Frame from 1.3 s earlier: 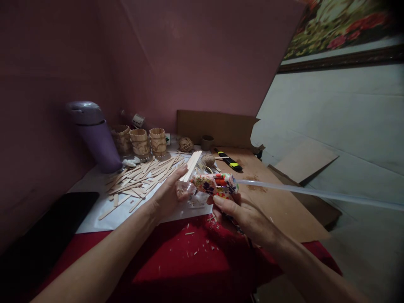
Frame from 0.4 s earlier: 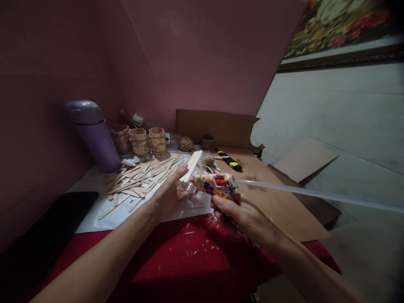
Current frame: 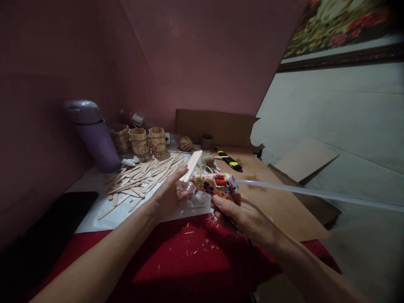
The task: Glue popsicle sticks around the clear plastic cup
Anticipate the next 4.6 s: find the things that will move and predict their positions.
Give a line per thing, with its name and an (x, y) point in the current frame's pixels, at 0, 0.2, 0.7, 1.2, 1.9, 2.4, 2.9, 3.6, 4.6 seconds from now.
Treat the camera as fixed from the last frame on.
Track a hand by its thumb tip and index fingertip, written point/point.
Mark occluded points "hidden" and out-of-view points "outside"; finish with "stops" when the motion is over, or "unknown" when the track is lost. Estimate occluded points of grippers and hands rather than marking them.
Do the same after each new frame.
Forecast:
right hand: (210, 194)/(221, 219) (211, 194)/(221, 218) (211, 195)/(220, 217) (211, 195)/(222, 218) (210, 196)/(224, 219) (211, 195)/(224, 219) (212, 195)/(225, 216) (211, 196)/(229, 221) (211, 194)/(226, 218)

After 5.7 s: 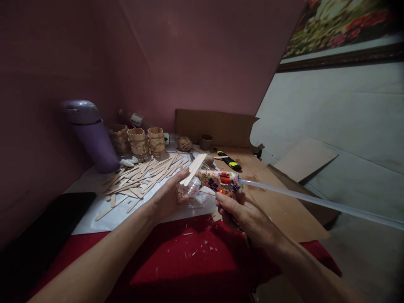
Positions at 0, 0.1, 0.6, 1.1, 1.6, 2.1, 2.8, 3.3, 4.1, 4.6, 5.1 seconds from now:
floral hot glue gun: (224, 182) (225, 182) (227, 180) (229, 178) (229, 179) (230, 179) (232, 177) (234, 175) stops
right hand: (216, 192)/(223, 212) (216, 192)/(222, 211) (217, 189)/(227, 213) (220, 187)/(226, 207) (220, 187)/(228, 211) (222, 188)/(229, 209) (223, 186)/(232, 209) (225, 183)/(228, 200) (227, 182)/(226, 197) (224, 185)/(231, 208) (224, 182)/(231, 204)

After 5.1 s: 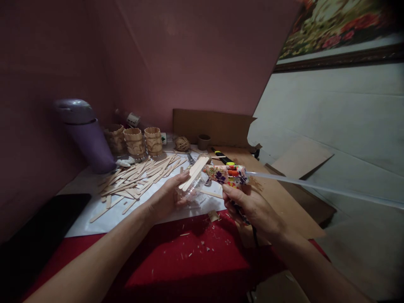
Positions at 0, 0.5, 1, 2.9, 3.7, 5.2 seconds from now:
right hand: (221, 183)/(228, 204) (223, 180)/(224, 197) (229, 176)/(222, 188) (227, 174)/(227, 192) (224, 178)/(225, 198) unknown

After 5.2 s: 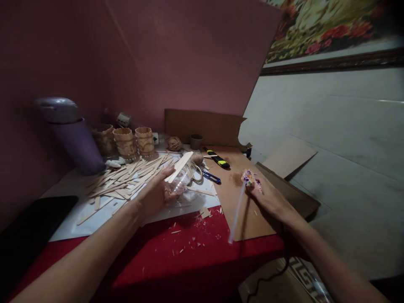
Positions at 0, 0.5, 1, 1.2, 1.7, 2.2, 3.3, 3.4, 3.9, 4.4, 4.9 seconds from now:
clear plastic cup with popsicle sticks attached: (181, 176) (173, 170) (167, 166) (157, 162) (174, 168) (176, 168) (182, 176) (182, 177) (184, 177) stops
wooden popsicle stick: hidden hidden hidden (176, 201) (173, 172) (204, 147) (193, 170) (193, 171) (190, 173) (189, 174) (189, 178)
left hand: (178, 168)/(184, 172) (167, 164)/(178, 172) (156, 159)/(171, 167) (149, 154)/(163, 162) (171, 164)/(179, 169) (175, 163)/(182, 164) (182, 172)/(190, 174) (182, 172)/(190, 175) (183, 173)/(189, 175) (183, 173)/(189, 175) (187, 177)/(191, 175)

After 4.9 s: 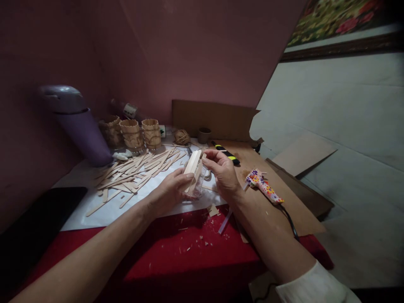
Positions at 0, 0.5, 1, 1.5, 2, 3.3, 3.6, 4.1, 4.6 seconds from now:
clear plastic cup with popsicle sticks attached: (194, 173) (194, 175) (194, 176) (187, 167) stops
wooden popsicle stick: (197, 173) (198, 174) (198, 174) (189, 165) stops
left hand: (196, 173)/(199, 171) (201, 180)/(197, 173) (202, 182)/(197, 173) (192, 169)/(189, 164) (188, 164)/(185, 162) (190, 167)/(185, 157) (190, 168)/(183, 156) (192, 168)/(184, 158) (190, 168)/(186, 159)
right hand: (202, 158)/(205, 153) (202, 157)/(205, 156) (201, 157)/(203, 156) (201, 163)/(199, 166) (197, 169)/(191, 170) (193, 169)/(192, 170) (191, 170)/(192, 170) (190, 170)/(192, 173) (198, 165)/(197, 168)

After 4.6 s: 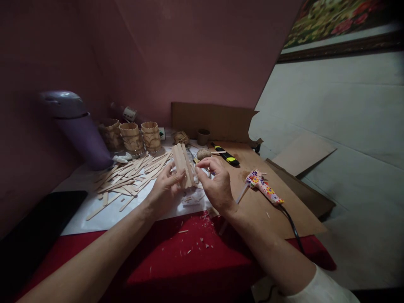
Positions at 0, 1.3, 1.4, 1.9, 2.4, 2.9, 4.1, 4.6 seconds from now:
left hand: (189, 170)/(185, 161) (195, 178)/(186, 158) (195, 178)/(187, 159) (189, 176)/(184, 158) (186, 169)/(185, 158) stops
right hand: (198, 167)/(196, 170) (199, 169)/(196, 173) (199, 165)/(199, 170) (229, 147)/(232, 148) (194, 173)/(185, 171) (194, 172)/(185, 169) (190, 181)/(185, 179) (186, 184)/(186, 164)

